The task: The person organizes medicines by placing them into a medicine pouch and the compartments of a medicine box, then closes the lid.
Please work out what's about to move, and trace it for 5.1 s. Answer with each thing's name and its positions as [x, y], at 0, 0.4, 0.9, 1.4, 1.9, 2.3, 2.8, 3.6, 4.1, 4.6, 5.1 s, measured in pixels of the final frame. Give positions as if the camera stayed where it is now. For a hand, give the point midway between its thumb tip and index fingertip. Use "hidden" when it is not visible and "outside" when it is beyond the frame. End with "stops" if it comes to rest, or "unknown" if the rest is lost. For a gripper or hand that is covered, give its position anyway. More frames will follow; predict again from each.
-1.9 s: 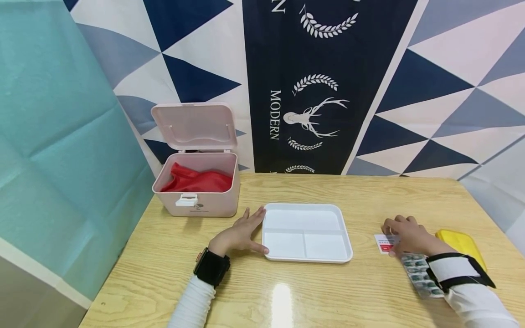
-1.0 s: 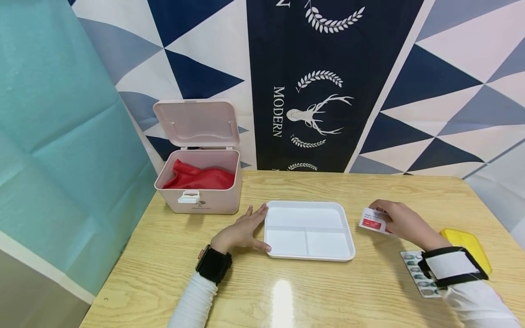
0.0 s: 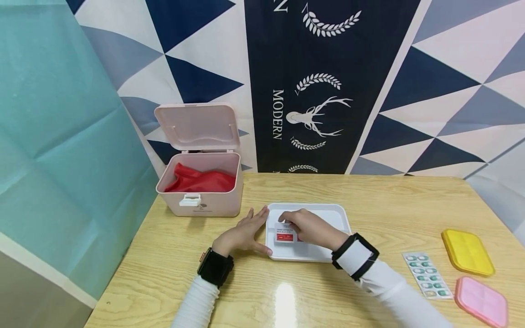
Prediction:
pair of red and white medicine sachets: [291, 232] [285, 237] [287, 244] stops
blister pack of green and white capsules: [427, 275] [427, 275] [427, 275] [427, 275] [427, 275] [427, 275] [422, 271] [418, 266] [401, 252] [369, 234] [327, 232]
right hand: [295, 226] [287, 231] [287, 235] [310, 228] [363, 227] [409, 248] [421, 262] [422, 265] [407, 252] [371, 232] [327, 233]

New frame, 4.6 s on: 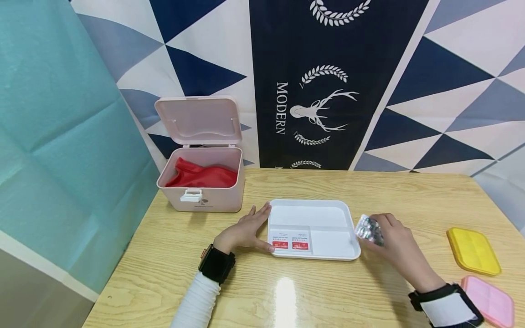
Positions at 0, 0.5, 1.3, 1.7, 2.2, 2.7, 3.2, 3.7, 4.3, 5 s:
blister pack of green and white capsules: [373, 231] [331, 230] [330, 241] stops
yellow pill case: [474, 251] [474, 251] [474, 251] [474, 251] [474, 251] [474, 251] [470, 249] [466, 248] [462, 245] [411, 223]
right hand: [376, 230] [331, 230] [331, 243] [330, 246] [339, 239] [395, 221] [449, 230] [471, 239] [462, 234] [411, 216]

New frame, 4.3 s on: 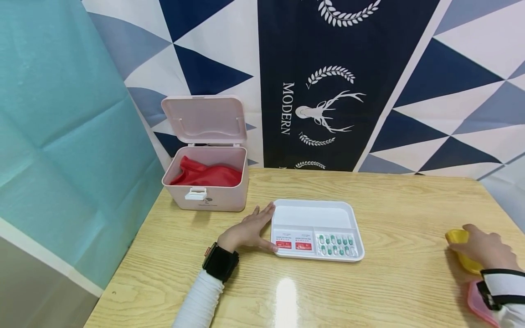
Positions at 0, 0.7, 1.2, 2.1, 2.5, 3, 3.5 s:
yellow pill case: [468, 250] [417, 226] [369, 208] [331, 208] [332, 213] stops
right hand: [468, 238] [416, 219] [367, 210] [328, 216] [330, 219] stops

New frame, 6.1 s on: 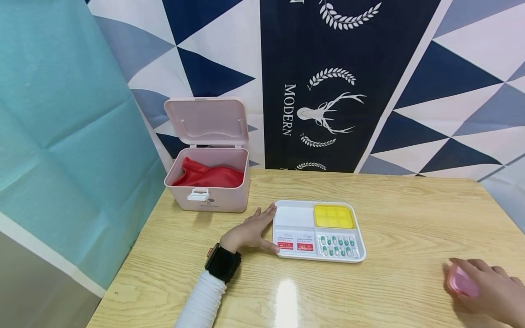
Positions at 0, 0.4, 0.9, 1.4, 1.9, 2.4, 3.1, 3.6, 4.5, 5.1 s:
pink pill case: [467, 283] [416, 246] [359, 221] [316, 214] [301, 214] [299, 216] [300, 215] [303, 212] stops
right hand: [459, 276] [412, 244] [358, 220] [315, 214] [300, 215] [299, 217] [296, 222] [317, 211] [363, 223] [365, 230]

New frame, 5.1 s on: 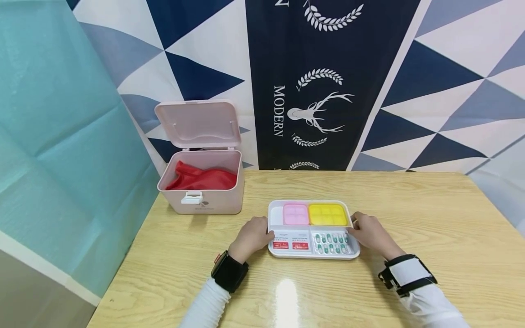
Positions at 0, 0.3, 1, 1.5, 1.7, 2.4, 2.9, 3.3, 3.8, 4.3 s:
white compartment tray: [313, 229] [310, 221] [286, 190] [238, 169] [220, 166] [203, 164] [205, 168] [206, 170] [214, 173] [214, 173]
pale pink medicine box with hinged lid: [203, 182] [203, 182] [203, 182] [203, 182] [203, 182] [203, 182] [203, 182] [203, 182] [206, 184] [216, 189]
left hand: [278, 233] [274, 223] [248, 189] [201, 170] [183, 163] [165, 164] [169, 170] [171, 173] [173, 175] [182, 181]
right hand: [357, 227] [356, 219] [337, 188] [285, 170] [265, 168] [239, 173] [238, 175] [241, 176] [246, 173] [259, 177]

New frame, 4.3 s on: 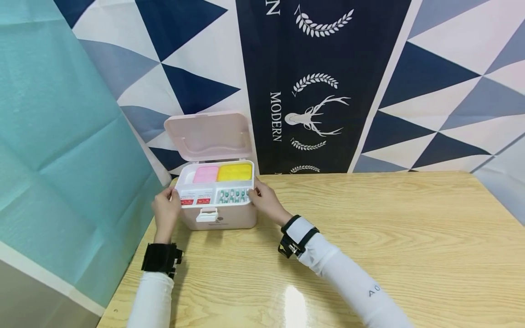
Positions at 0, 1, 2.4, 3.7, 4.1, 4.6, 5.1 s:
pale pink medicine box with hinged lid: [216, 196] [254, 206] [313, 218] stops
left hand: [183, 189] [219, 198] [273, 208] [270, 163] [269, 162] [272, 164] [272, 181]
right hand: [258, 182] [303, 195] [368, 206] [370, 157] [372, 157] [373, 161] [374, 183]

